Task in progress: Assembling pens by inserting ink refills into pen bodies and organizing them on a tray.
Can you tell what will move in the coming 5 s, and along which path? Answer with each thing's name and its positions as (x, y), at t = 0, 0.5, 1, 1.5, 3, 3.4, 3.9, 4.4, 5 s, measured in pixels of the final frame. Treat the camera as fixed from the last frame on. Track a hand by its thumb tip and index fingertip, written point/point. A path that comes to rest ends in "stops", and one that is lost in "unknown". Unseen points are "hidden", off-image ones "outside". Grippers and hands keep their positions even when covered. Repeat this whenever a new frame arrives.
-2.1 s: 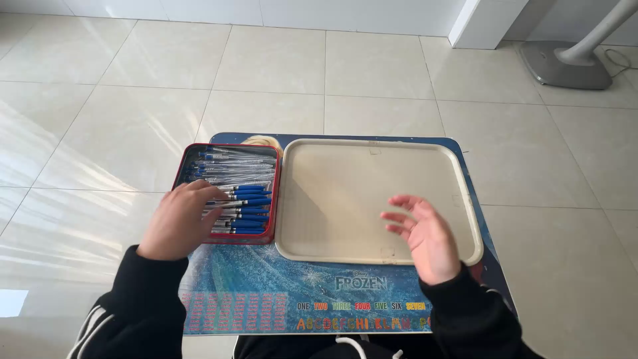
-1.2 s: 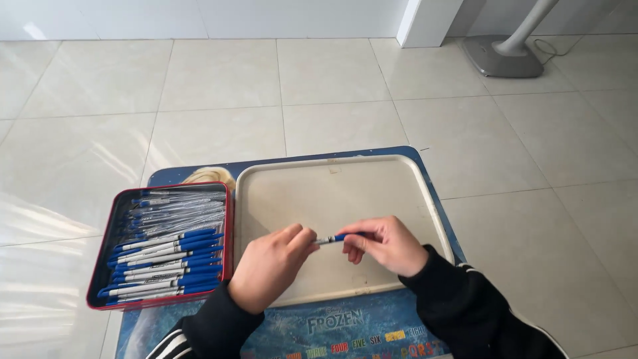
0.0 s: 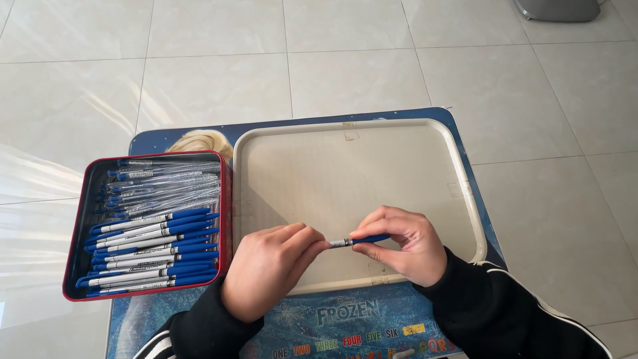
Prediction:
white pen barrel with blue clip: (317, 247) (318, 238) (315, 244) (272, 251) (275, 312) stops
blue pen grip section: (371, 239) (376, 233) (371, 234) (411, 215) (409, 217) (413, 215) (456, 146) (472, 177) (481, 237)
thin white ink refill: hidden hidden hidden (373, 205) (256, 192) (250, 180) (248, 185) stops
left hand: (326, 243)/(318, 248) (325, 243)/(315, 239) (326, 243)/(314, 241) (275, 245)/(259, 259) (261, 223)/(261, 227) (261, 205)/(253, 196) (351, 292)/(332, 266) (328, 292)/(314, 274) (289, 308)/(280, 292)
right hand: (353, 251)/(351, 238) (358, 243)/(356, 233) (356, 245)/(348, 229) (382, 212)/(377, 213) (381, 216)/(377, 212) (383, 213)/(381, 209) (442, 145)/(439, 145) (447, 173)/(453, 172) (461, 228)/(465, 228)

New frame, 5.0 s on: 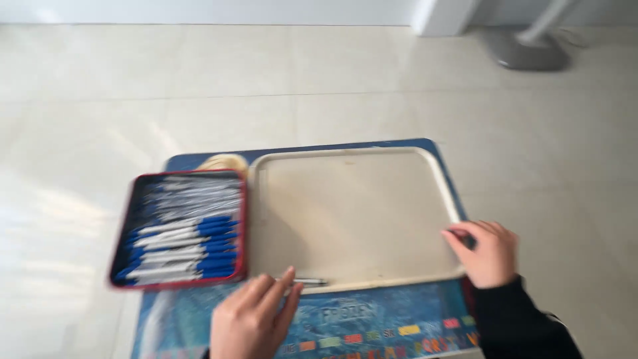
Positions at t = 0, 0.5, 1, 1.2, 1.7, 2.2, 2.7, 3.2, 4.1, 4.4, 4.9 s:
white pen barrel with blue clip: hidden (175, 241) (218, 243) (337, 272) (336, 281) (328, 272) (327, 267) (327, 268) (305, 271) stops
blue pen grip section: hidden (210, 231) (256, 223) (384, 255) (383, 268) (372, 262) (376, 262) (374, 267) (396, 261) (395, 269) (407, 269)
left hand: (301, 285)/(294, 271) (191, 256)/(187, 250) (219, 249)/(230, 243) (353, 277)/(347, 268) (349, 280)/(341, 293) (337, 272)/(336, 269) (337, 276)/(325, 260) (332, 270)/(324, 268) (310, 271)/(306, 258) (339, 260)/(337, 266) (358, 258)/(362, 256)
right hand: (447, 232)/(451, 231) (426, 241)/(433, 231) (377, 275)/(365, 259) (373, 259)/(361, 257) (374, 274)/(360, 271) (364, 273)/(360, 263) (365, 272)/(362, 265) (360, 278)/(358, 265) (371, 260)/(364, 258) (367, 269)/(361, 270) (384, 266)/(377, 267)

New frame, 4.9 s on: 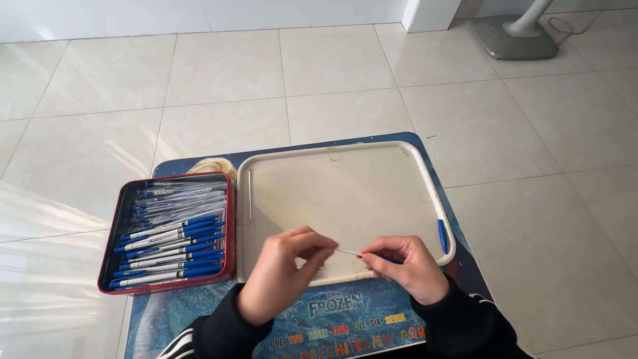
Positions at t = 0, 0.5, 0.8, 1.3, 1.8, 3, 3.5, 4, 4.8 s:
blue pen grip section: (384, 260) (430, 221) (432, 211) (428, 161) (419, 154) (434, 236) stops
thin white ink refill: (351, 253) (269, 207) (257, 200) stops
white pen barrel with blue clip: hidden hidden hidden hidden hidden hidden (151, 237) (301, 261) (312, 249)
blue pen grip section: hidden hidden hidden hidden hidden hidden (200, 224) (356, 262) (366, 255)
left hand: (334, 251)/(338, 250) (273, 222)/(271, 230) (264, 235)/(264, 233) (263, 233)/(271, 213) (266, 238)/(276, 219) (178, 251)/(173, 235) (170, 248)/(170, 243) (324, 267)/(324, 258) (331, 274)/(320, 257)
right hand: (364, 259)/(357, 261) (408, 220)/(401, 217) (413, 213)/(409, 207) (417, 160)/(417, 159) (413, 154)/(416, 151) (388, 227)/(389, 217) (348, 257)/(348, 250) (347, 268)/(334, 262) (354, 263)/(348, 252)

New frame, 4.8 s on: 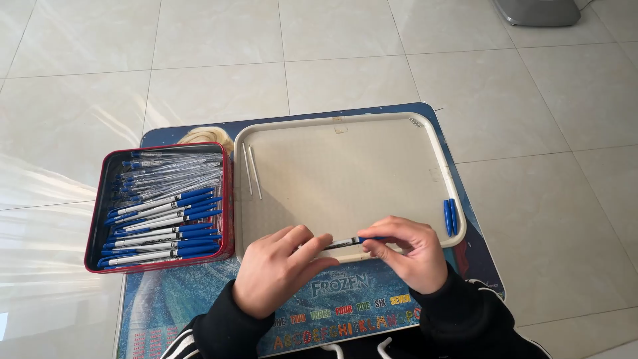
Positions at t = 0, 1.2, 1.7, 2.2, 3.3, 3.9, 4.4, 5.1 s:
white pen barrel with blue clip: (329, 246) (325, 246) (327, 249) (322, 249) (288, 245) stops
blue pen grip section: (377, 239) (370, 242) (372, 240) (367, 247) (372, 242) (393, 226) (415, 213) (428, 176)
thin white ink refill: hidden hidden hidden hidden (345, 246) (269, 186) (258, 174) (258, 174)
left hand: (338, 259)/(327, 241) (335, 263)/(323, 239) (327, 251)/(311, 248) (330, 251)/(318, 249) (326, 250)/(327, 254) (268, 211)/(276, 218) (262, 205)/(264, 208) (286, 212)/(275, 204)
right hand: (363, 247)/(357, 236) (359, 249)/(356, 242) (361, 249)/(357, 242) (352, 259)/(345, 243) (352, 247)/(346, 247) (372, 227)/(366, 226) (392, 214)/(387, 211) (435, 130)/(431, 131)

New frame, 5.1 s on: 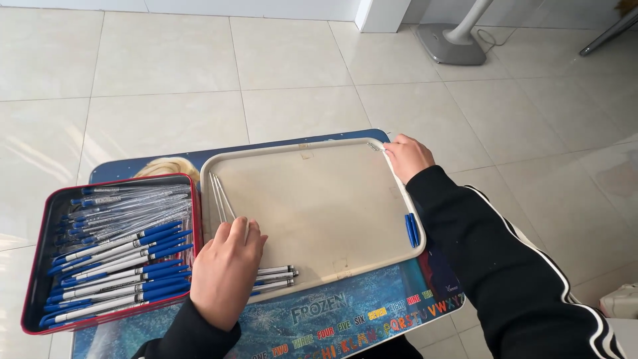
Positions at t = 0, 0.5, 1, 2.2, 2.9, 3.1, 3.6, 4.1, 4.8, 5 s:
blue pen grip section: (390, 193) (393, 173) (401, 230) (406, 231) stops
white pen barrel with blue clip: hidden hidden hidden (116, 268) (292, 257) (287, 258) (285, 255) (283, 248) (284, 241) (286, 249)
blue pen grip section: hidden hidden hidden (165, 255) (327, 252) (323, 254) (320, 252) (330, 238) (332, 235) (332, 248)
left hand: (262, 238)/(250, 231) (268, 241)/(256, 230) (272, 247)/(260, 233) (139, 278)/(130, 265) (302, 254)/(299, 256) (308, 262)/(291, 264) (294, 251)/(284, 259) (293, 245)/(288, 245) (288, 243)/(287, 239) (287, 241)/(285, 245)
right hand: (390, 152)/(387, 153) (389, 173)/(387, 167) (396, 228)/(405, 233) (330, 265)/(334, 247) (325, 256)/(311, 253) (319, 259)/(310, 250) (311, 254)/(305, 245) (319, 245)/(310, 236) (322, 242)/(316, 232) (315, 250)/(306, 247)

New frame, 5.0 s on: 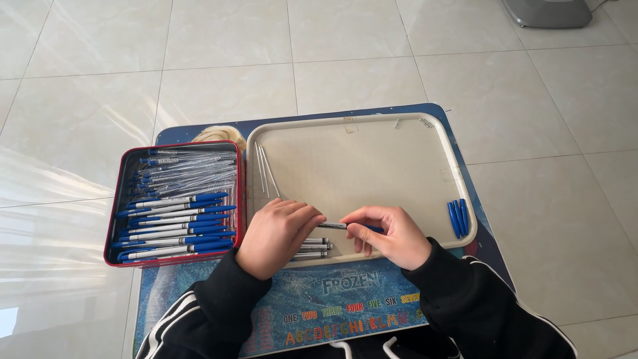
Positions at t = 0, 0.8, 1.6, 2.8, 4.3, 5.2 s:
white pen barrel with blue clip: (319, 224) (321, 219) (305, 227) (316, 233) stops
blue pen grip section: (367, 229) (372, 218) (401, 206) (407, 208) (436, 135) (456, 214)
thin white ink refill: hidden hidden (367, 194) (282, 171) (269, 172) (269, 172)
left hand: (321, 216)/(319, 220) (326, 222)/(324, 217) (305, 222)/(307, 225) (272, 187)/(274, 182) (309, 211)/(303, 203) (321, 223)/(308, 213)
right hand: (348, 228)/(340, 225) (353, 227)/(350, 214) (375, 202)/(372, 196) (381, 209)/(375, 201) (425, 135)/(427, 132) (428, 207)/(437, 213)

